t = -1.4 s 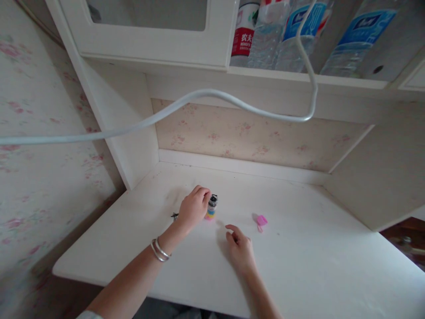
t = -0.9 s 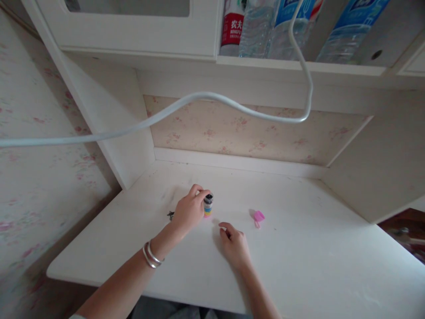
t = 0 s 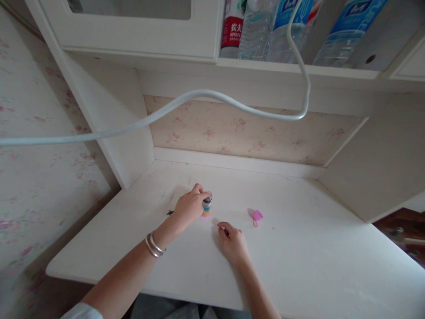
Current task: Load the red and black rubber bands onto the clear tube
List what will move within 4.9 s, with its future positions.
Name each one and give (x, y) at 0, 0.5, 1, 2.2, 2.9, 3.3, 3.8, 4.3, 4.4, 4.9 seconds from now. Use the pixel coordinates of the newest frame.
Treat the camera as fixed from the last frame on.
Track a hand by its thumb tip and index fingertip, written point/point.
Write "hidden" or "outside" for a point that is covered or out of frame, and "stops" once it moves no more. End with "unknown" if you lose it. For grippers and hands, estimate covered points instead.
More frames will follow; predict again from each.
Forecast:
small black rubber band: hidden hidden hidden (180, 216) (206, 192) hidden hidden hidden hidden hidden
small black rubber band: hidden hidden hidden (168, 222) (168, 224) (167, 223) (171, 212) (207, 192) (208, 193) hidden
left hand: (199, 202)/(210, 200) (199, 200)/(210, 200) (195, 197)/(206, 192) (164, 223)/(166, 224) (164, 223)/(166, 224) (163, 222)/(165, 221) (169, 213)/(173, 213) (204, 193)/(206, 192) (204, 193)/(206, 192) (198, 201)/(207, 192)
right hand: (223, 229)/(217, 227) (223, 229)/(217, 227) (222, 229)/(217, 227) (185, 219)/(184, 220) (209, 195)/(207, 195) (212, 194)/(211, 193) (220, 220)/(217, 220) (218, 221)/(213, 222) stops

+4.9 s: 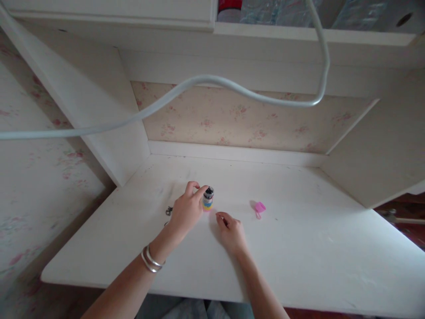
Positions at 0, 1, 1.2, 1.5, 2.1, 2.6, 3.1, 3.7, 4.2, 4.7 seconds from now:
small black rubber band: (179, 217) (179, 217) (179, 217) (179, 217) (179, 217) (191, 208) (209, 187) hidden hidden hidden
left hand: (198, 197)/(207, 188) (196, 197)/(208, 190) (194, 196)/(206, 187) (172, 216)/(182, 209) (163, 232)/(165, 225) (159, 231)/(161, 230) stops
right hand: (220, 216)/(215, 217) (219, 217)/(215, 217) (220, 217)/(215, 216) (219, 218)/(215, 218) (181, 224)/(181, 217) (190, 210)/(189, 211) (210, 188)/(208, 189) (209, 190)/(210, 183) (207, 187)/(210, 182) unknown

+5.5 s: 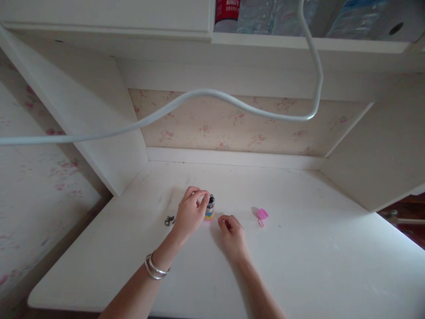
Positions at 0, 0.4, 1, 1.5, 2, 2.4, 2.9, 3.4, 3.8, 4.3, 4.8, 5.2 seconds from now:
small black rubber band: hidden hidden hidden hidden hidden (175, 219) (176, 218) (208, 196) (208, 198) (205, 201) hidden hidden
left hand: (208, 196)/(209, 195) (209, 200)/(211, 196) (199, 207)/(209, 201) (175, 220)/(184, 214) (156, 242)/(162, 235) (159, 240)/(163, 227) (159, 240)/(164, 226) (160, 237)/(164, 228) (159, 236)/(160, 236) (159, 236)/(160, 234) (159, 236)/(161, 234) (155, 236)/(157, 233)
right hand: (222, 219)/(218, 223) (221, 219)/(217, 222) (221, 221)/(217, 223) (222, 222)/(218, 225) (194, 244)/(190, 244) (176, 223)/(175, 222) (180, 221)/(179, 222) (215, 201)/(212, 201) (213, 202)/(210, 201) (205, 208)/(208, 203) (206, 204)/(209, 206) (222, 207)/(219, 206)

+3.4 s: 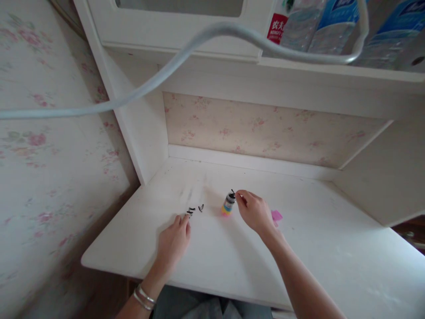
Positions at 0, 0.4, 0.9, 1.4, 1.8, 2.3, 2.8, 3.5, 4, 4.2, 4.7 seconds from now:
small black rubber band: (188, 215) (187, 217) (186, 217) (186, 216) (184, 219) (233, 194) (238, 195) hidden hidden hidden hidden
left hand: (186, 224)/(188, 217) (186, 223)/(185, 223) (186, 222)/(185, 222) (186, 222)/(185, 221) (183, 222)/(183, 220) (234, 197)/(232, 196) (238, 197)/(236, 198) (229, 191)/(231, 192) (189, 230)/(191, 228) stops
right hand: (240, 196)/(236, 196) (238, 197)/(234, 196) (231, 201)/(231, 198) (232, 198)/(231, 200) (247, 202)/(241, 201) (248, 229)/(241, 232) (248, 230)/(240, 233) (249, 228)/(241, 232) (236, 235)/(233, 239) (217, 234)/(214, 236) (201, 212)/(201, 213)

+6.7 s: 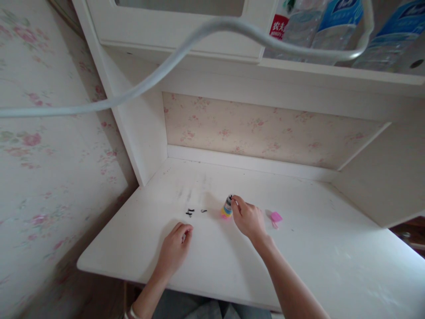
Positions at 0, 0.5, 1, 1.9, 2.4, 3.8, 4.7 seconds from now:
small black rubber band: (189, 214) (189, 214) (189, 214) (190, 211) (191, 208) (236, 195) hidden
left hand: (191, 230)/(194, 231) (191, 231)/(194, 232) (191, 231)/(194, 232) (190, 213)/(189, 215) (191, 207)/(191, 209) (225, 198)/(226, 195) (190, 212)/(190, 210)
right hand: (234, 202)/(231, 199) (233, 202)/(231, 201) (242, 209)/(238, 208) (244, 220)/(238, 223) (244, 220)/(238, 224) (243, 220)/(237, 224) (206, 218)/(206, 212)

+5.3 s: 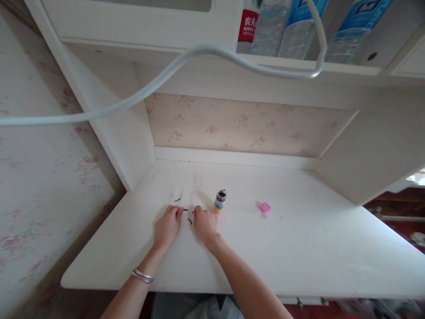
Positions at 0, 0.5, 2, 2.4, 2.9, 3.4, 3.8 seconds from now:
small black rubber band: (193, 212) (214, 197) (221, 194) hidden hidden hidden hidden
small black rubber band: (185, 210) (185, 209) (185, 210) (185, 211) (186, 210) (188, 205) (227, 188)
left hand: (181, 209)/(181, 210) (181, 209)/(182, 209) (181, 210)/(182, 211) (182, 210)/(183, 212) (182, 210)/(183, 212) (187, 204)/(187, 205) (224, 188)/(224, 189)
right hand: (197, 212)/(198, 213) (217, 200)/(213, 201) (225, 199)/(223, 195) (224, 200)/(224, 195) (228, 200)/(228, 190) (238, 207)/(233, 211) (237, 209)/(232, 213)

